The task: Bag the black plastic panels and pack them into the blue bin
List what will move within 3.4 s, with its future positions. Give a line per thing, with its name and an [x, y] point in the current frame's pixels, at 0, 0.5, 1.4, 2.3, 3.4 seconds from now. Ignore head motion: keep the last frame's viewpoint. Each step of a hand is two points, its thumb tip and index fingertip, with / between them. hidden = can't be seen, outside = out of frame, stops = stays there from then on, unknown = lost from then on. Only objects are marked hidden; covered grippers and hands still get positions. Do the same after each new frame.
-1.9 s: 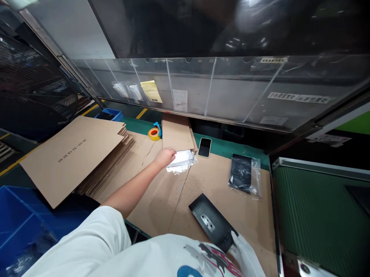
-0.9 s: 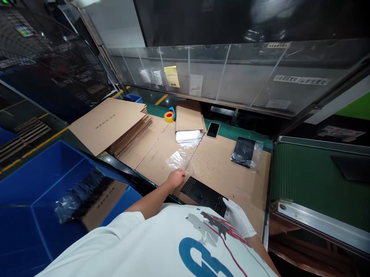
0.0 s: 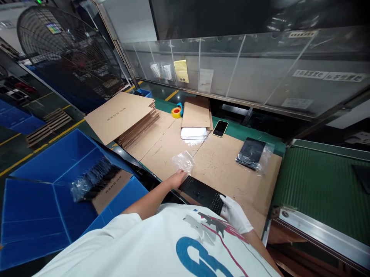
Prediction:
black slotted plastic panel: [202, 194] [206, 197] [203, 193] [203, 171] [202, 180]
clear plastic bag: [183, 162] [186, 162] [186, 164] [201, 169] [202, 182]
left hand: [181, 179]/[188, 174] [187, 179]/[192, 176] [181, 182]/[193, 179] [206, 204]/[215, 198] [192, 176]/[190, 183]
right hand: [220, 196]/[217, 196] [224, 201]/[222, 203] [222, 195]/[219, 195] [211, 184]/[210, 186] [204, 192]/[207, 180]

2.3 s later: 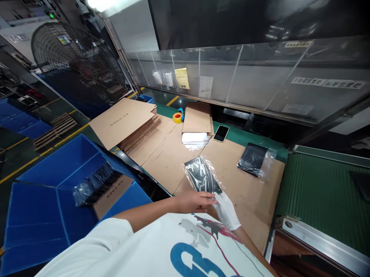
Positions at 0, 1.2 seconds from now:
black slotted plastic panel: [203, 178] [202, 187]
clear plastic bag: [201, 175] [202, 189]
left hand: [206, 212]/[216, 206] [192, 183]/[190, 190]
right hand: [212, 191]/[210, 193] [204, 199]/[207, 187]

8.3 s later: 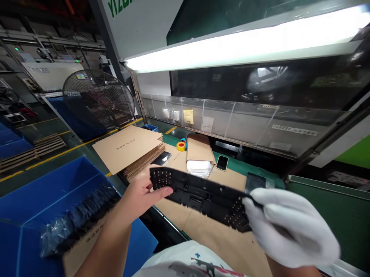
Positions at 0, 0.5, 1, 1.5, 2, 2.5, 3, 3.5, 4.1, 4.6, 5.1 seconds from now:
black slotted plastic panel: [201, 198] [210, 219] [212, 210] [211, 204] [213, 207] [213, 209] stops
left hand: [169, 188]/[171, 174] [173, 200]/[182, 191] [173, 193]/[173, 187] [176, 190]/[176, 186] [179, 192]/[179, 190] [179, 193]/[177, 190] [179, 193]/[177, 192] [179, 193]/[177, 192] [180, 196]/[179, 195] stops

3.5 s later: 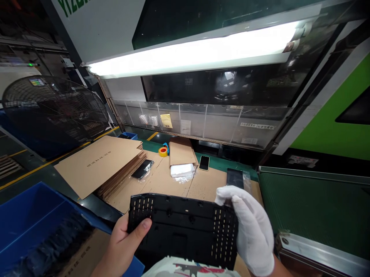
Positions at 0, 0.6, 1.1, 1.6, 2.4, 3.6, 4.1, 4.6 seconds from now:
black slotted plastic panel: [183, 229] [183, 228] [183, 227] [184, 228] [189, 200] hidden hidden [205, 202]
left hand: [148, 217]/[150, 214] [151, 220]/[153, 217] [152, 219]/[155, 215] [152, 219]/[156, 216] [144, 196]/[148, 179] [180, 174]/[180, 174] [178, 170]/[180, 172] [179, 167]/[180, 169]
right hand: [234, 198]/[220, 194] [221, 191]/[222, 208] [225, 191]/[222, 207] [230, 190]/[225, 208] [215, 202]/[212, 184] unknown

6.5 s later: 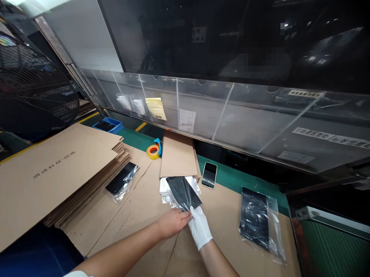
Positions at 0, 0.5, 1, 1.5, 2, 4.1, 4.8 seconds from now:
black slotted plastic panel: [184, 193] [192, 222] outside hidden hidden hidden [113, 189]
clear plastic bag: [183, 194] [190, 218] outside hidden hidden hidden [117, 190]
left hand: [186, 221]/[195, 218] [171, 222]/[166, 212] outside outside outside unknown
right hand: [190, 206]/[191, 203] [203, 234]/[202, 218] outside/[211, 272] outside unknown

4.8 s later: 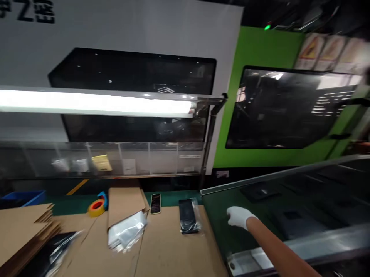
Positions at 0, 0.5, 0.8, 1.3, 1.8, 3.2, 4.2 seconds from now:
black slotted plastic panel: [297, 222] [297, 222] [264, 250] outside outside hidden outside
right hand: [233, 223]/[228, 219] [273, 216]/[272, 215] unknown

